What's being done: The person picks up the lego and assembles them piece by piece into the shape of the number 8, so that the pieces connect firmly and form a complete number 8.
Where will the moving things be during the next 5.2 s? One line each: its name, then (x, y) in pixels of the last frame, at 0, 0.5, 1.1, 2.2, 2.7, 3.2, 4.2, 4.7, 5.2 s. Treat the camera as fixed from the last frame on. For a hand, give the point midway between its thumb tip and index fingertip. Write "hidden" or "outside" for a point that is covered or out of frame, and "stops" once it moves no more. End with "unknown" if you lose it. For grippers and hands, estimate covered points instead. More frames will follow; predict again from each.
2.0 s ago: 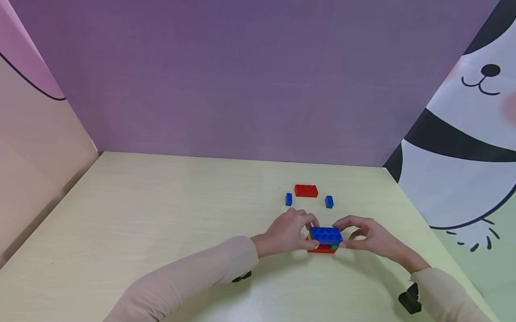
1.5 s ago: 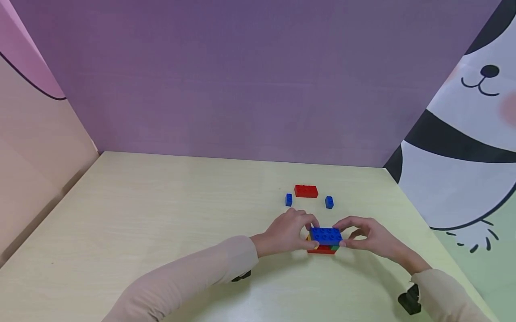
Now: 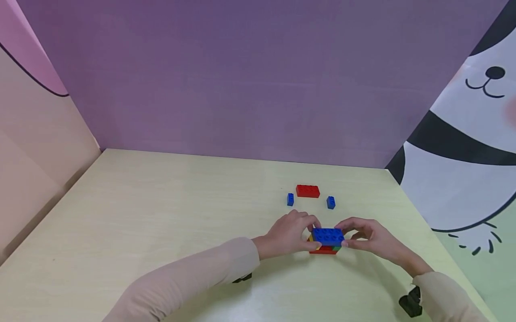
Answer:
left hand: (327, 235) (328, 235) (330, 232) (329, 234) (331, 233) (330, 232) (328, 232) (324, 229) (307, 207)

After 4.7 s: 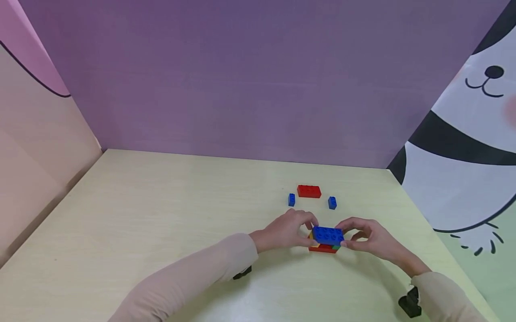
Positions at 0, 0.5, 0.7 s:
left hand: (324, 232) (308, 210) (305, 203)

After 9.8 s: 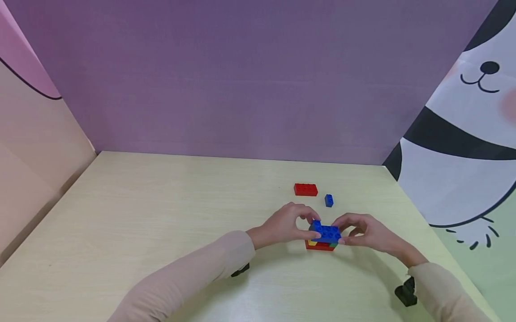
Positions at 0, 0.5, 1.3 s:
right hand: (343, 230) (345, 217) (342, 196)

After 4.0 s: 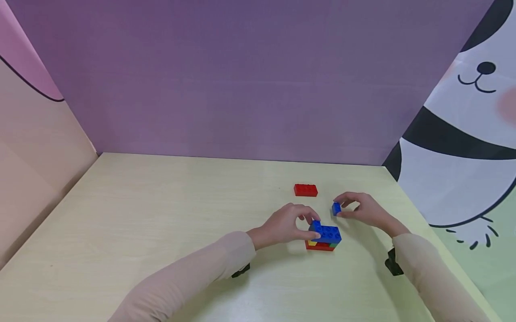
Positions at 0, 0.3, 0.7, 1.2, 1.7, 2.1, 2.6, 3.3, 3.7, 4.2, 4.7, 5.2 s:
small blue lego brick: hidden (337, 210) (339, 212) (340, 217) (339, 225) (339, 228) stops

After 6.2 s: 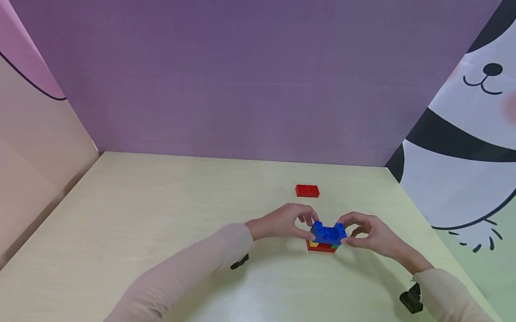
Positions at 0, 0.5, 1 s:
left hand: (324, 228) (313, 222) (307, 209)

